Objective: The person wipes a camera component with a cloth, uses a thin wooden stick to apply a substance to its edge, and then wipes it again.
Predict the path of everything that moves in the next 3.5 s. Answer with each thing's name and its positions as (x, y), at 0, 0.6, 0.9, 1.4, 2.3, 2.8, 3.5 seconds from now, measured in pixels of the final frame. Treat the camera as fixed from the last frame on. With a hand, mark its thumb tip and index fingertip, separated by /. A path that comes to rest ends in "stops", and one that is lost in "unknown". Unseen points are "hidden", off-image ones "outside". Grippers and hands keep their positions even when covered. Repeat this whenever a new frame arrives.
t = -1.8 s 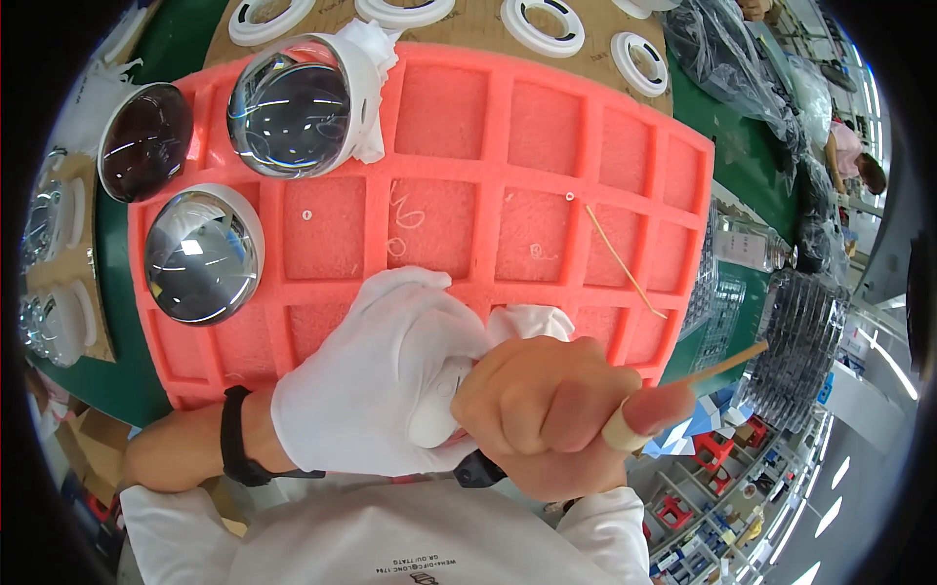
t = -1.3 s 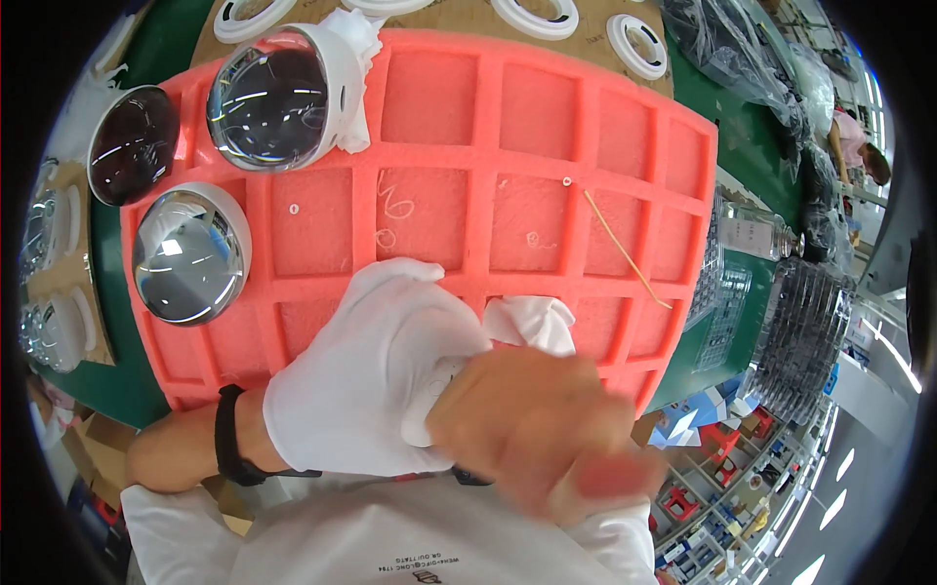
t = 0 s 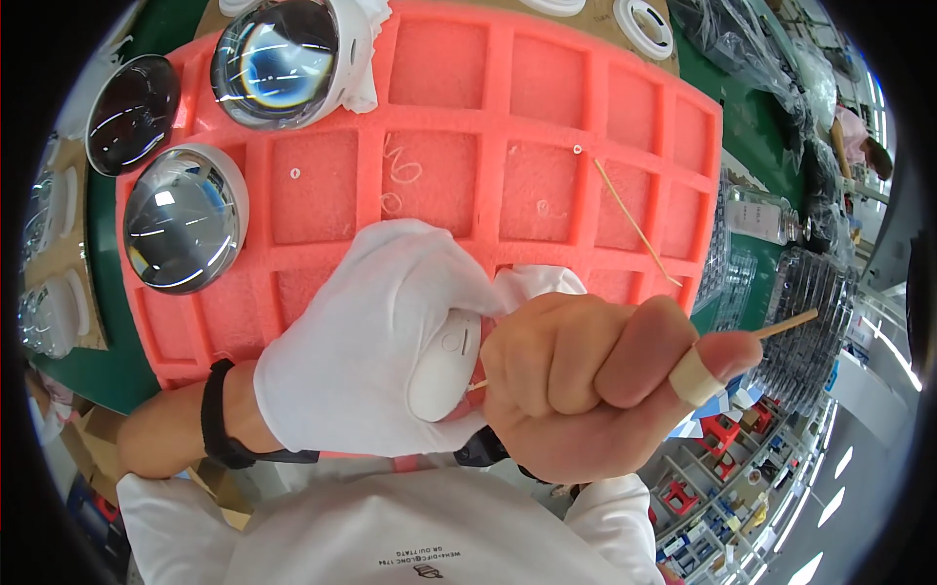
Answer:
thin wooden stick: (688, 345) (496, 388) (508, 340) (606, 293) (622, 253) (528, 355) (556, 401)
white camera housing with clear dome: (448, 366) (459, 365) (461, 360) (458, 372) (451, 380) (466, 338) (486, 349)
left hand: (470, 405)/(494, 308) (468, 410)/(507, 306) (464, 415)/(500, 321) (468, 398)/(491, 324) (475, 383)/(450, 349) (487, 384)/(492, 318) (482, 382)/(494, 325)
right hand: (745, 350)/(630, 419) (531, 361)/(588, 346) (553, 303)/(578, 296) (473, 292)/(537, 317) (414, 344)/(501, 344) (512, 372)/(511, 360) (520, 372)/(517, 363)

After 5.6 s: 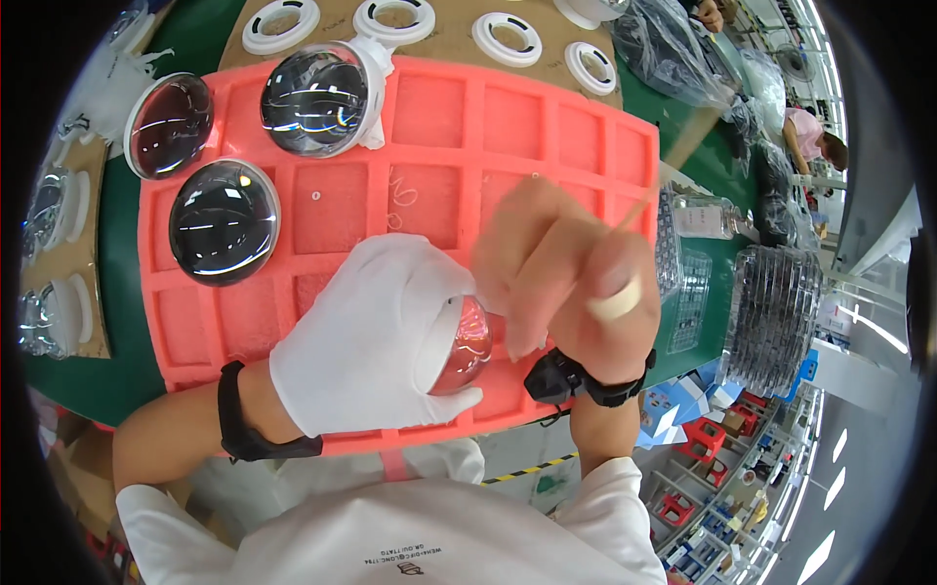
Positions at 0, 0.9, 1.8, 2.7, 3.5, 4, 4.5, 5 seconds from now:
thin wooden stick: (644, 202) (639, 240) hidden (654, 249) (673, 307) (532, 280) (502, 315) (500, 323)
left hand: (445, 386)/(462, 306) (461, 396)/(472, 309) (469, 391)/(463, 330) (467, 391)/(466, 327) (463, 365)/(482, 305) (457, 392)/(484, 292) (451, 398)/(485, 295) (452, 403)/(477, 318)
right hand: (668, 255)/(537, 221) (668, 238)/(574, 346) (640, 214)/(577, 319) (633, 234)/(561, 361) (708, 269)/(564, 333) (509, 257)/(551, 270) (526, 269)/(559, 268) (520, 280)/(561, 273)

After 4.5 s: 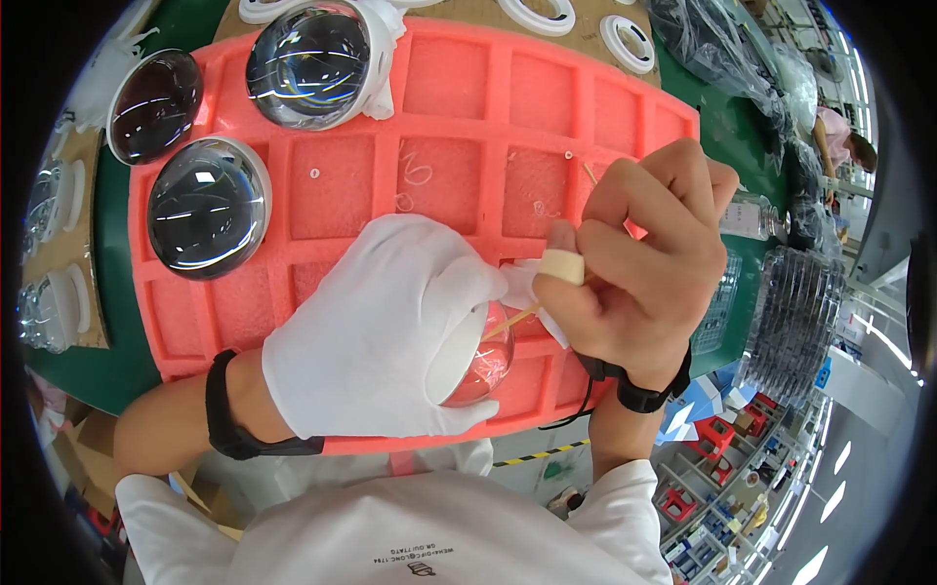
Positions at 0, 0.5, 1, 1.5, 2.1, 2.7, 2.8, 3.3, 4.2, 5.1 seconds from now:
thin wooden stick: (524, 316) (521, 326) (527, 323) (518, 335) (499, 353) (531, 323) (493, 366) (495, 364) (490, 376) (506, 358)
white camera housing with clear dome: (468, 355) (468, 362) (469, 366) (469, 370) (463, 374) (467, 372) (461, 379) (464, 374) stops
left hand: (461, 399)/(505, 290) (463, 405)/(495, 315) (459, 411)/(481, 340) (460, 404)/(490, 331) (460, 404)/(496, 325) (459, 403)/(498, 327) (456, 405)/(492, 329) (466, 401)/(492, 329) (468, 401)/(486, 339) (476, 401)/(481, 349)
right hand: (553, 263)/(593, 266) (546, 277)/(595, 273) (549, 273)/(601, 278) (538, 271)/(596, 284) (544, 280)/(594, 268) (543, 300)/(585, 296) (545, 302)/(586, 300) (556, 292)/(591, 299) (520, 293)/(562, 300) (545, 286)/(586, 314)

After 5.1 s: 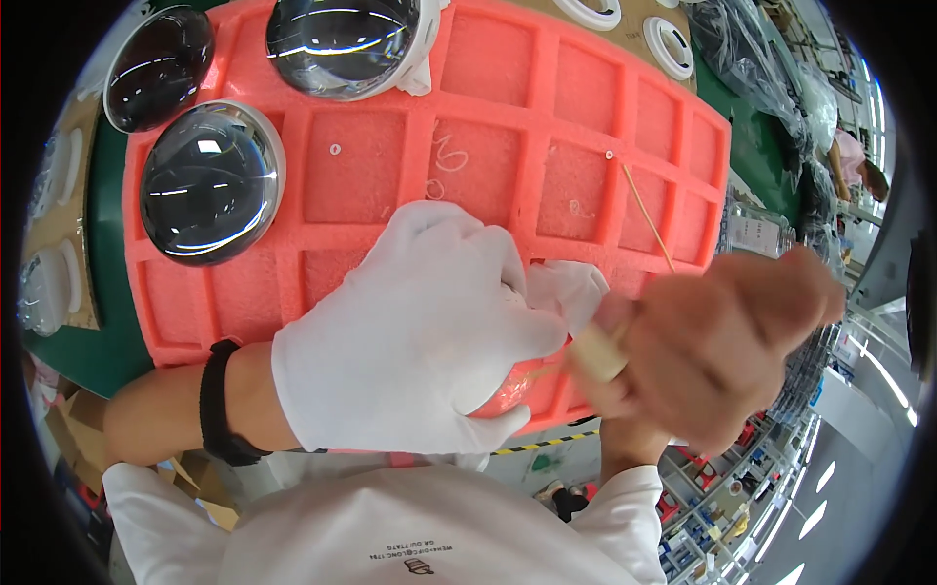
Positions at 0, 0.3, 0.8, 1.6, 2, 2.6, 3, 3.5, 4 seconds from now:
thin wooden stick: (545, 371) (533, 388) (744, 290) (744, 284) (651, 310) (657, 312) (678, 334) (641, 295) (676, 295)
white camera housing with clear dome: (492, 380) (506, 376) (498, 377) (519, 331) (506, 352) (497, 370) (502, 376) stops
left hand: (497, 406)/(509, 353) (506, 405)/(510, 345) (504, 320)/(522, 339) (494, 377)/(503, 311) (510, 390)/(522, 309) (484, 340)/(519, 302) (487, 334)/(526, 291) (477, 336)/(519, 297) (484, 346)/(519, 290)
right hand: (592, 298)/(631, 332) (582, 315)/(617, 330) (707, 336)/(797, 328) (742, 304)/(668, 361) (739, 263)/(659, 339) (749, 289)/(665, 356) (748, 327)/(678, 364) (721, 267)/(663, 314) (752, 279)/(679, 338)

